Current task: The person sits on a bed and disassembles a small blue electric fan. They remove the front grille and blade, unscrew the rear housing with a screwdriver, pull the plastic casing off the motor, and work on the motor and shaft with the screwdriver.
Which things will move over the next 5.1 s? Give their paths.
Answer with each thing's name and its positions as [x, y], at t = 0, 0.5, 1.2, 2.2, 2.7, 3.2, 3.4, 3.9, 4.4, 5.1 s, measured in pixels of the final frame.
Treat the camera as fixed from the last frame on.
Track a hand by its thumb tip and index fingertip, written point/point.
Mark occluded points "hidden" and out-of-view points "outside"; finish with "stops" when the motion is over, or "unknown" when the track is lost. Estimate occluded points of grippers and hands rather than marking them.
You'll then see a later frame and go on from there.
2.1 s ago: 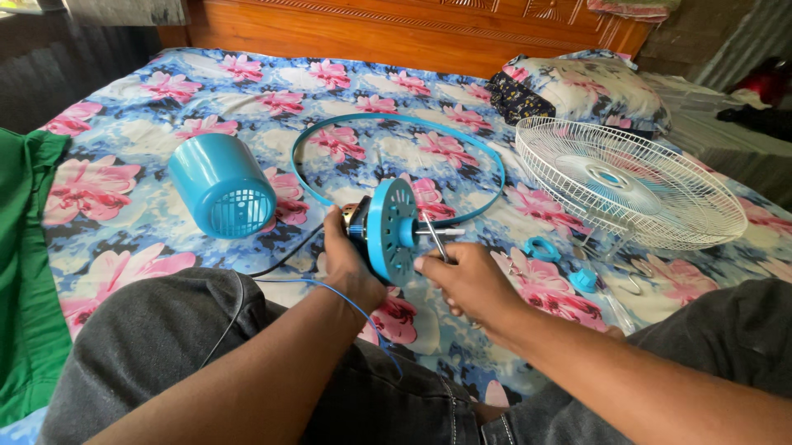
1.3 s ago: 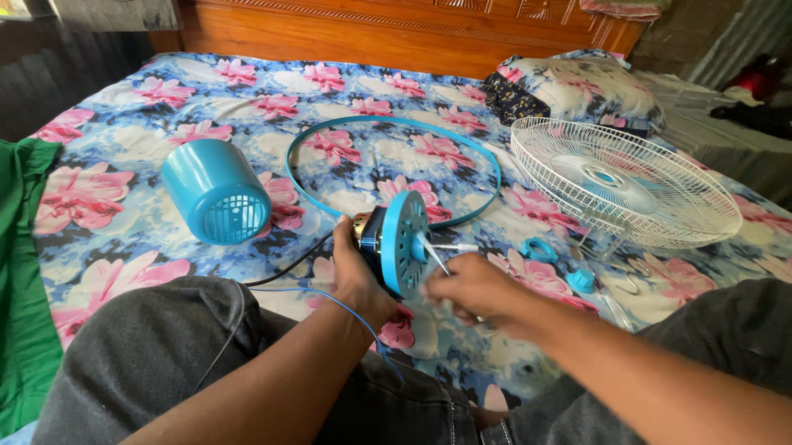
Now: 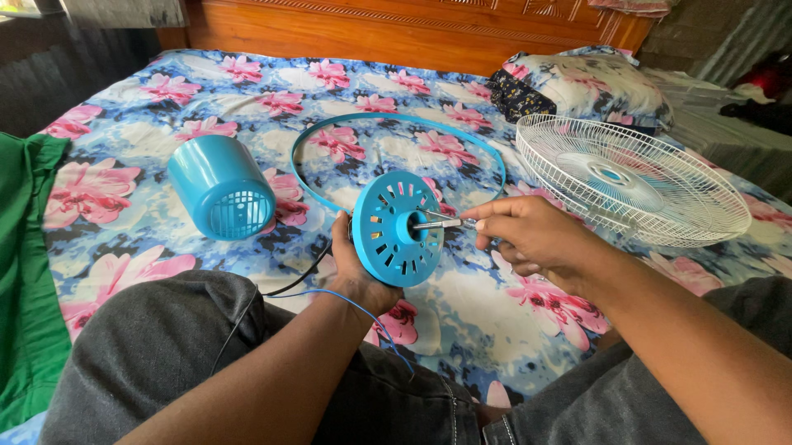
clear-handled screwdriver: [468, 222] [474, 226] [476, 230] [480, 237] [475, 231] [482, 241] [479, 244] stops
left hand: [337, 216]/[396, 204] [340, 211]/[398, 200] [346, 181]/[397, 188] [347, 188]/[401, 193] [347, 189]/[397, 192] [351, 188]/[395, 193] [348, 190]/[397, 194] [351, 191]/[400, 196] stops
right hand: [486, 229]/[466, 221] [490, 220]/[475, 227] [482, 234]/[472, 244] [473, 250]/[490, 257] [481, 238]/[490, 242] [473, 254]/[491, 261] [477, 241]/[483, 265] [482, 245]/[486, 264] [483, 246]/[477, 265] [481, 260]/[489, 264]

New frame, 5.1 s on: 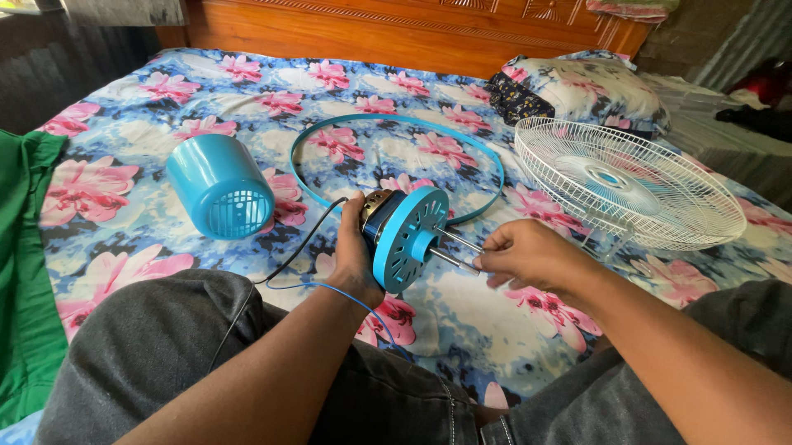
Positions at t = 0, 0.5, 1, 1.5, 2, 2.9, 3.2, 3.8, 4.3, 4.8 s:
fan motor with round blue vented plate: [402, 235] [405, 238] [410, 240] [413, 242] [397, 230] [384, 223] [395, 232] [382, 225] [388, 231] [387, 231]
clear-handled screwdriver: [478, 248] [473, 249] [504, 262] [503, 258] [578, 243] [460, 252] [458, 268] [459, 251] [465, 228] [462, 228]
left hand: [356, 190]/[404, 195] [362, 192]/[399, 200] [366, 195]/[407, 205] [370, 199]/[411, 208] [341, 209]/[393, 207] [329, 217]/[380, 210] [351, 194]/[386, 195] [331, 204]/[375, 199] [338, 213]/[379, 208] [334, 218]/[379, 213]
right hand: [480, 262]/[488, 266] [474, 257]/[484, 267] [465, 242]/[470, 251] [467, 243]/[474, 253] [555, 231]/[538, 232] [467, 247]/[467, 261] [465, 265]/[448, 279] [473, 231]/[460, 243] [476, 205]/[486, 223] [486, 221]/[483, 210]

